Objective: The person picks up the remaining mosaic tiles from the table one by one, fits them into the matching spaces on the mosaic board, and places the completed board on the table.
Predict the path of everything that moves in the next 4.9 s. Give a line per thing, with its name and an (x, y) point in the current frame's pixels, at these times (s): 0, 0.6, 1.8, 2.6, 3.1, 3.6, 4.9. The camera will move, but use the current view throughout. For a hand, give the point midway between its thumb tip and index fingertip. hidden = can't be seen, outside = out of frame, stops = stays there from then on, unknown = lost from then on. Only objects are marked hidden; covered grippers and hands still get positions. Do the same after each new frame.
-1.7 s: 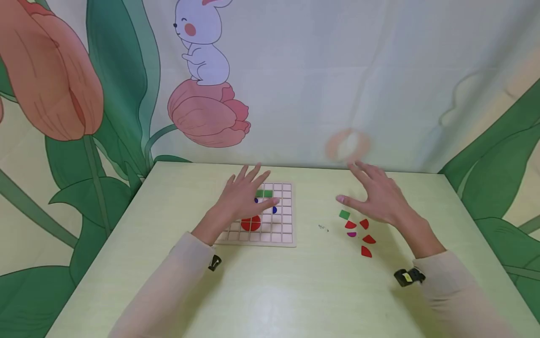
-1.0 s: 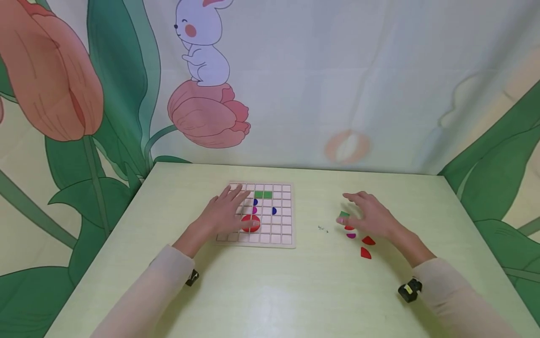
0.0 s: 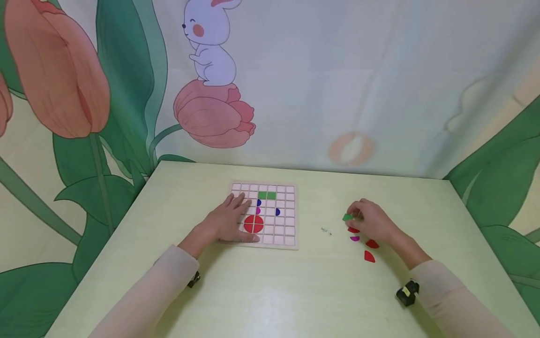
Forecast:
green square tile: (348, 218) (347, 218) (314, 199) (284, 194) stops
right hand: (341, 215) (342, 214) (312, 195) (282, 189) (279, 189) (280, 192) (291, 188)

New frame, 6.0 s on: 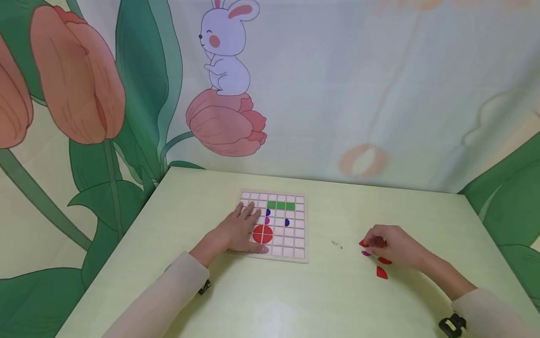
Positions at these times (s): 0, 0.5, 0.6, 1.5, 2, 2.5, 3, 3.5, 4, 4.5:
magenta semicircle tile: (366, 253) (365, 252) (366, 252) (367, 250) (351, 239) (328, 226) (302, 219) (290, 220) (288, 217) (289, 215)
right hand: (358, 243) (360, 248) (359, 247) (360, 247) (346, 237) (326, 222) (301, 212) (289, 212) stops

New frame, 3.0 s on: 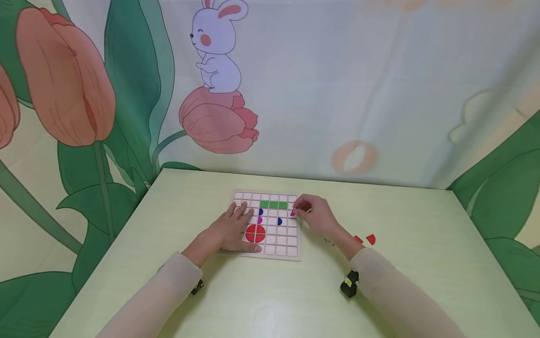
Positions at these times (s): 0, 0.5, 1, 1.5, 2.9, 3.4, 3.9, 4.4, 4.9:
magenta semicircle tile: (294, 213) (282, 214) stops
red quarter-circle tile: (359, 239) (359, 239) (359, 239) (359, 239) (354, 239) (347, 232) (324, 229) (295, 226) (279, 226)
right hand: (292, 207) (281, 207) (278, 207) (280, 204) (348, 235) (341, 226) (321, 223) (296, 221) (281, 220)

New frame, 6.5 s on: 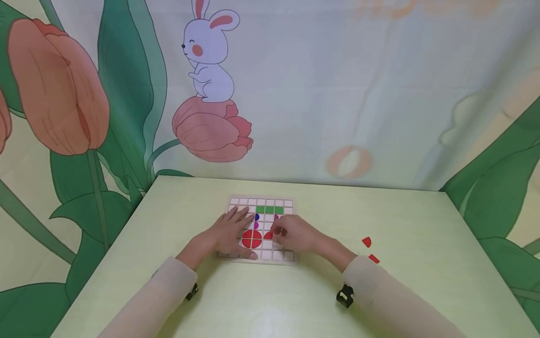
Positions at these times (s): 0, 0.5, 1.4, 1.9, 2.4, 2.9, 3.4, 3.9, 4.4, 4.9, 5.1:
red quarter-circle tile: (367, 241) (367, 241) (367, 242) (366, 240) (366, 240) (337, 231) (310, 226) (289, 228) (278, 234) stops
right hand: (272, 232) (313, 225) (362, 233) (358, 236) (357, 235) (332, 227) (307, 221) (288, 223) (278, 226) stops

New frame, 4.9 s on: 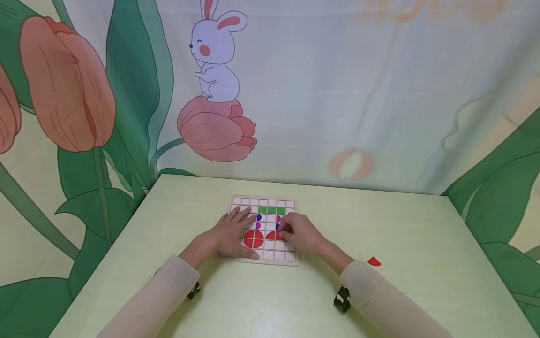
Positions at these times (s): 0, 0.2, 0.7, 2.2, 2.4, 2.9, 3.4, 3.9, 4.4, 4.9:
red quarter-circle tile: (374, 262) (374, 262) (374, 262) (373, 260) (375, 261) (356, 248) (316, 231) (285, 231) (271, 238) (270, 242)
right hand: (279, 229) (279, 229) (284, 230) (364, 252) (365, 253) (346, 240) (311, 227) (282, 227) (271, 231) (270, 236)

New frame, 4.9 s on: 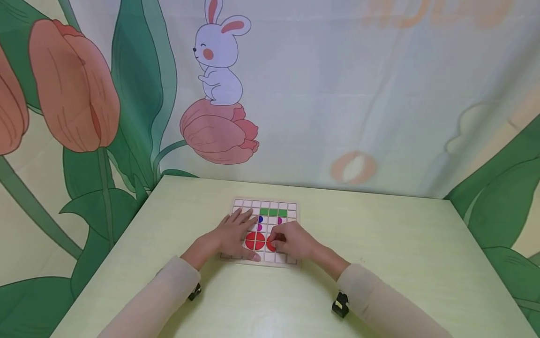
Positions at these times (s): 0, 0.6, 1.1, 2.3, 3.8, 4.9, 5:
right hand: (271, 238) (269, 239) (271, 239) (323, 231) (359, 264) (351, 268) (352, 268)

